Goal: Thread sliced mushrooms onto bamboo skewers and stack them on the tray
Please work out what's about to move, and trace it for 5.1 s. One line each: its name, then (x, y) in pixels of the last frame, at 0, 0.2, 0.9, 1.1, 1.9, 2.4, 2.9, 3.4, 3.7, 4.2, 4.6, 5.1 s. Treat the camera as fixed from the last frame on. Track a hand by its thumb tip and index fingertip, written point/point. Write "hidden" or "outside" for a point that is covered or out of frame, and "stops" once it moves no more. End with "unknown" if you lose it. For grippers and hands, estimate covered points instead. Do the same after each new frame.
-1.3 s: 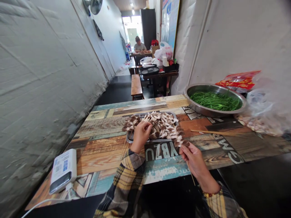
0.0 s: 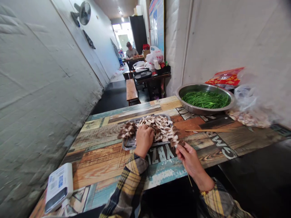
bamboo skewer full of mushrooms: (175, 141) (173, 140) (173, 140) (173, 141) (169, 141) (170, 141) (171, 141) (171, 140) (170, 142) (167, 143) stops
mushroom slice: hidden hidden hidden hidden hidden hidden hidden (150, 125) (153, 129) (154, 131) stops
left hand: (153, 131)/(153, 133) (157, 132)/(156, 132) (153, 130)/(153, 127) (154, 130)/(152, 130) (156, 131)/(157, 128) (155, 131)/(154, 129) (152, 130)/(154, 128) (153, 127)/(153, 128) (154, 129)/(153, 126) (155, 130)/(155, 130) (155, 131)/(156, 130) (156, 132)/(157, 132)
right hand: (177, 145)/(178, 150) (177, 145)/(177, 150) (176, 145)/(177, 150) (176, 146)/(177, 151) (172, 148)/(173, 154) (172, 148)/(174, 154) (174, 147)/(175, 151) (175, 147)/(175, 151) (172, 149)/(174, 154) (170, 150)/(172, 156) stops

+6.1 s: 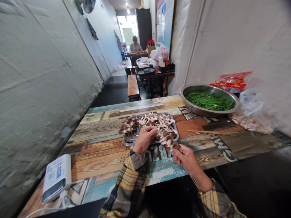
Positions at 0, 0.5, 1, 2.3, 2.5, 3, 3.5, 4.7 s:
bamboo skewer full of mushrooms: (168, 142) (168, 142) (169, 141) (168, 138) (168, 139) (167, 140) (165, 138) (143, 124)
left hand: (159, 129)/(158, 131) (159, 130)/(158, 132) (161, 132)/(159, 135) (160, 129)/(160, 136) (160, 131)/(158, 138) (160, 131)/(157, 138) (157, 128)/(160, 130) (137, 145)/(137, 150)
right hand: (172, 149)/(174, 155) (172, 148)/(173, 155) (172, 148)/(172, 143) (169, 148)/(168, 152) (168, 149)/(168, 153) (168, 149)/(171, 160) (167, 149)/(167, 154) (140, 137)/(137, 134)

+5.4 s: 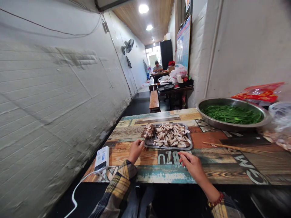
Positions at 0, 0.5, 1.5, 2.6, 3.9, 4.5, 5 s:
thin bamboo skewer: hidden hidden hidden (226, 154) (197, 146) (192, 146) (187, 145)
left hand: (144, 142)/(143, 146) (140, 137)/(140, 139) (180, 143)/(180, 147) (165, 152)/(165, 157) (170, 142)/(171, 143) (173, 137)/(173, 139) (171, 131)/(173, 132)
right hand: (180, 154)/(177, 154) (181, 154)/(177, 153) (207, 140)/(203, 140) (202, 154)/(202, 157) (193, 137)/(190, 134) (185, 134)/(180, 133) (181, 139)/(175, 136)

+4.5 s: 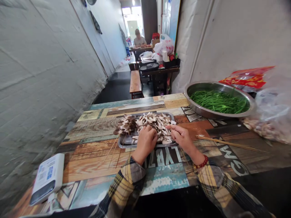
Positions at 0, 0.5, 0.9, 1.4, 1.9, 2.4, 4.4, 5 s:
thin bamboo skewer: (179, 145) (174, 147) (173, 147) (170, 149) (170, 148) (170, 147) (171, 144) (173, 145)
mushroom slice: hidden (154, 128) (153, 129) (151, 129) (151, 130) (152, 130) (161, 134) (164, 133)
left hand: (156, 135)/(157, 136) (154, 130)/(156, 130) (152, 129)/(154, 129) (150, 129)/(151, 127) (151, 130)/(151, 129) (151, 130)/(151, 129) (152, 131)/(154, 129) (150, 133)/(152, 132)
right hand: (171, 131)/(165, 129) (166, 140)/(158, 136) (164, 140)/(158, 135) (161, 141)/(155, 136) (162, 143)/(156, 135) (162, 143)/(156, 135) (164, 137)/(162, 139) (166, 134)/(163, 137)

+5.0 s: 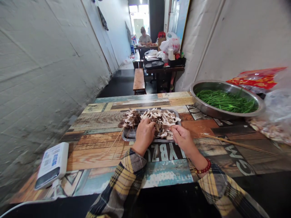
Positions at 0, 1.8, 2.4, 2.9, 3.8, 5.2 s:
mushroom slice: (169, 127) (163, 132) (162, 132) (162, 133) (163, 132) (166, 130)
mushroom slice: hidden (156, 123) (154, 124) (157, 123) (158, 122) (165, 125)
left hand: (155, 127)/(156, 126) (157, 124)/(157, 123) (157, 125)/(155, 125) (157, 124)/(154, 124) (156, 123)/(156, 123) (165, 127)/(164, 132)
right hand: (171, 128)/(169, 132) (166, 135)/(163, 138) (166, 135)/(162, 138) (165, 136)/(162, 139) (166, 135)/(163, 138) (166, 133)/(165, 138)

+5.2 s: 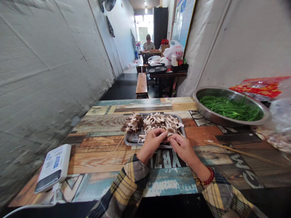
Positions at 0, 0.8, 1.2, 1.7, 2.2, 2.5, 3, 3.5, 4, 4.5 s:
thin bamboo skewer: (177, 145) (183, 142) (181, 143) (182, 143) (178, 145) stops
mushroom slice: (170, 135) (177, 132) (174, 133) (174, 133) (170, 136) stops
mushroom slice: (169, 131) (176, 129) (173, 129) (173, 130) (170, 132) stops
mushroom slice: hidden hidden hidden (157, 125) (160, 127) (159, 126) (160, 126) (161, 126) (162, 129) (164, 129)
left hand: (170, 133)/(168, 138) (155, 125)/(157, 125) (162, 132)/(166, 128) (158, 127)/(159, 129) (160, 126)/(159, 124) (159, 125)/(159, 125) (160, 127)/(160, 126) (161, 128)/(161, 127) (162, 129)/(162, 130) (163, 129)/(164, 132)
right hand: (170, 139)/(169, 143) (177, 134)/(175, 138) (175, 135)/(173, 139) (175, 135)/(173, 139) (172, 139)/(170, 143) stops

